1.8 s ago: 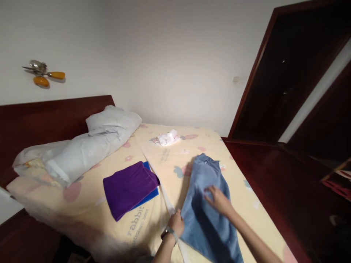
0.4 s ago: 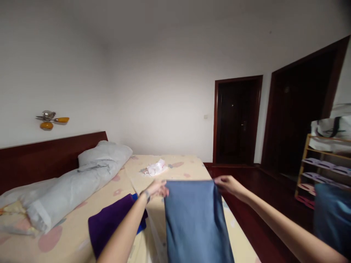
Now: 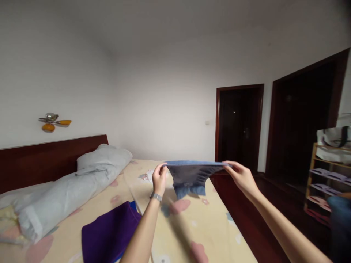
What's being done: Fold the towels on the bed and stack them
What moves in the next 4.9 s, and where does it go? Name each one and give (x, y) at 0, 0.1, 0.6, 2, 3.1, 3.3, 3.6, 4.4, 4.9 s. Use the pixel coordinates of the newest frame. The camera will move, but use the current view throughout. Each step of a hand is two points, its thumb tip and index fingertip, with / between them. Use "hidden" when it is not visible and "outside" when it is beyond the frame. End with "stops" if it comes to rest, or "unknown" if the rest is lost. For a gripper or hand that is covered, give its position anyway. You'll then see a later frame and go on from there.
gray-blue towel with white lettering: (192, 175) (192, 179) (199, 234) (200, 249) (201, 251) (201, 249) (201, 250) (200, 248) (200, 245)
left hand: (165, 166)/(166, 164) (167, 181)/(167, 179) outside outside outside outside outside outside outside
right hand: (225, 165)/(223, 163) (228, 186)/(226, 183) outside outside outside outside outside outside outside

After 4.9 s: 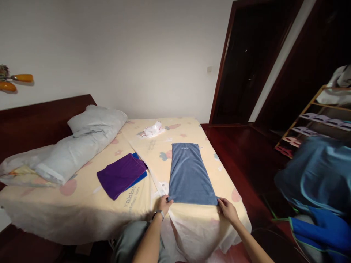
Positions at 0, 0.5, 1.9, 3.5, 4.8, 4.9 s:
gray-blue towel with white lettering: (190, 175) (191, 182) (191, 183) (190, 177) stops
left hand: (172, 200)/(171, 199) (171, 204)/(171, 206) (168, 216)/(175, 206) (172, 194)/(171, 197) (172, 198)/(171, 195) (172, 197)/(172, 199)
right hand: (218, 199)/(216, 200) (222, 205)/(220, 205) (223, 216)/(218, 207) unknown

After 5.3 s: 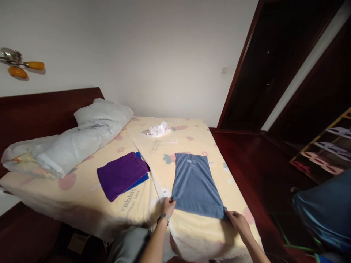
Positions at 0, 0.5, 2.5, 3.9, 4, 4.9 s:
gray-blue towel with white lettering: (196, 190) (196, 194) (196, 199) (196, 193) (198, 196) (199, 195)

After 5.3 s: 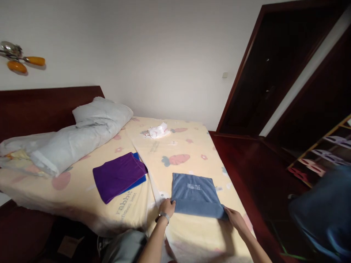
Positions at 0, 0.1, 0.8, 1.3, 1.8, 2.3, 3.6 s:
gray-blue towel with white lettering: (196, 197) (195, 196) (197, 207) (197, 202) (196, 196) (198, 204) (196, 195)
left hand: (174, 200)/(172, 204) (174, 200)/(172, 203) (170, 213)/(171, 208) (172, 213)/(174, 206) (172, 196)/(172, 200) unknown

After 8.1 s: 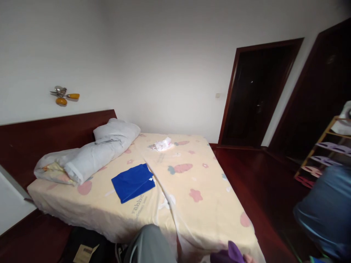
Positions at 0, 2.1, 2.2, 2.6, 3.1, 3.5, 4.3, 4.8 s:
purple towel: hidden (202, 172) (198, 160) (198, 148) (197, 191) (198, 193) stops

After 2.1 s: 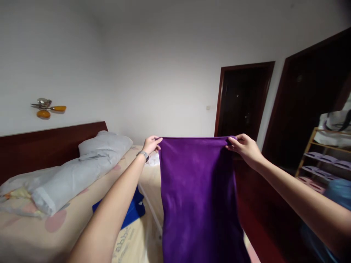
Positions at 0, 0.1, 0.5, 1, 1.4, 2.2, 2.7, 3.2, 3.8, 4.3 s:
purple towel: (199, 205) (193, 187) (192, 169) (194, 219) (195, 222) (195, 223) (195, 222) (194, 222) (194, 215) (194, 221)
left hand: (161, 138)/(161, 140) (158, 119)/(158, 121) (163, 167)/(165, 164) (172, 252)/(170, 258) (172, 257)/outside (168, 252)/(168, 252) (168, 249)/(167, 245) outside/(175, 256) (167, 236)/(167, 238) (167, 240)/(166, 243)
right hand: (230, 138)/(236, 141) (226, 121)/(232, 124) (230, 173)/(230, 174) outside outside outside outside outside/(228, 262) (231, 246)/(230, 248) (234, 255)/(234, 255)

